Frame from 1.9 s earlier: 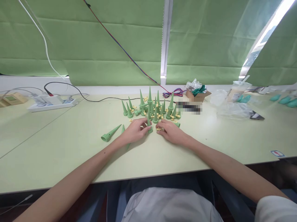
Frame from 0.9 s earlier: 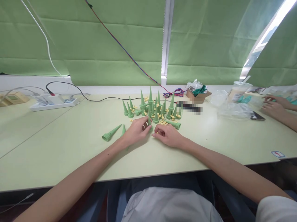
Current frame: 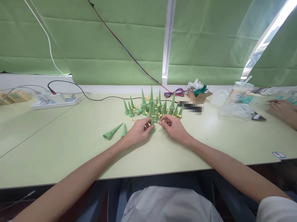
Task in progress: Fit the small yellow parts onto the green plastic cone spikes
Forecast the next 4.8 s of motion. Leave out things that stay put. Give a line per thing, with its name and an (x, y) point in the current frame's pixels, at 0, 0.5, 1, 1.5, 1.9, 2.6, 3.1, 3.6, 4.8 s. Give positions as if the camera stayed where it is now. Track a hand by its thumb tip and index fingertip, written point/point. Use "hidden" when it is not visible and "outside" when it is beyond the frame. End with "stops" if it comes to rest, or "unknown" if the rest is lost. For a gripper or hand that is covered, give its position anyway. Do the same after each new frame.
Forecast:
right hand: (159, 122)/(161, 124) (159, 124)/(160, 126) (157, 125)/(159, 127) (158, 124)/(160, 126) (158, 124)/(160, 127) (158, 123)/(168, 130) (158, 123)/(166, 131) (159, 124)/(164, 131) (162, 120)/(164, 128)

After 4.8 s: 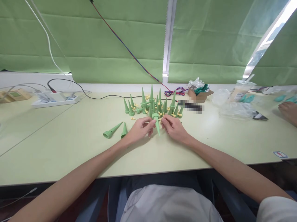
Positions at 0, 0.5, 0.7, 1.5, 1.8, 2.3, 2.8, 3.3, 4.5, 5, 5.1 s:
left hand: (158, 121)/(153, 129) (158, 125)/(151, 128) (158, 124)/(154, 126) (156, 121)/(157, 127) (157, 124)/(154, 130) (156, 128)/(152, 132) (155, 121)/(154, 120) (158, 120)/(154, 130) (158, 124)/(154, 123) (155, 118)/(157, 127) (155, 117)/(157, 127)

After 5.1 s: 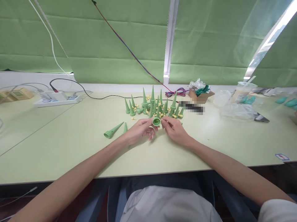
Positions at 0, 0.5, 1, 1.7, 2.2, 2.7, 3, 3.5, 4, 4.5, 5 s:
green plastic cone spike: (156, 121) (157, 125) (156, 124) (158, 123) (158, 119) (158, 126) (158, 127) (158, 124) (157, 121) (157, 125) (156, 125)
left hand: (156, 118)/(158, 128) (157, 123)/(157, 130) (158, 126)/(154, 133) (157, 128)/(158, 130) (155, 120)/(154, 122) (158, 121)/(153, 132) (159, 123)/(153, 133) (159, 128)/(151, 131) (158, 125)/(154, 127) (157, 121)/(158, 130) (159, 128)/(154, 133)

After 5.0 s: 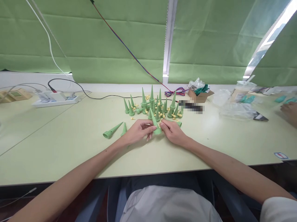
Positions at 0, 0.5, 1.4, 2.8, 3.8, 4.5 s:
green plastic cone spike: (155, 125) (157, 122) (157, 129) (156, 129) (152, 130) (152, 130)
left hand: (158, 127)/(153, 133) (158, 124)/(155, 127) (161, 129)/(156, 125) (160, 126)/(158, 120) (149, 121)/(149, 117) (140, 123)/(143, 120)
right hand: (160, 123)/(166, 131) (161, 119)/(165, 128) (160, 121)/(165, 129) (163, 117)/(165, 126) (168, 125)/(163, 120) (166, 124)/(163, 120)

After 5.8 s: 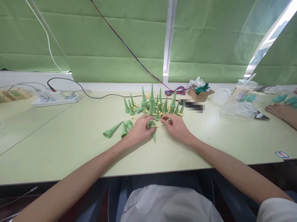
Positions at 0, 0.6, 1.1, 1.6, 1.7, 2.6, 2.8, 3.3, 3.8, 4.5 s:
right hand: (162, 120)/(161, 122) (162, 123)/(161, 126) (159, 121)/(161, 127) (158, 121)/(161, 124) (158, 123)/(160, 124) (158, 123)/(160, 125) (159, 120)/(164, 131) (158, 123)/(161, 127) stops

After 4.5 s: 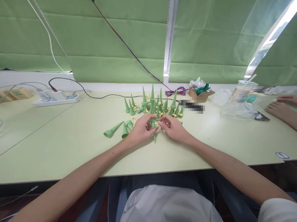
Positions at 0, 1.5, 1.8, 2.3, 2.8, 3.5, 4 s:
green plastic cone spike: (154, 129) (154, 129) (154, 130) (155, 130) (155, 131) (159, 124) (153, 120)
right hand: (159, 122)/(161, 125) (158, 124)/(160, 125) (160, 123)/(166, 130) (159, 125)/(161, 126) (160, 123)/(166, 130) (163, 116)/(167, 127) (162, 116)/(168, 130)

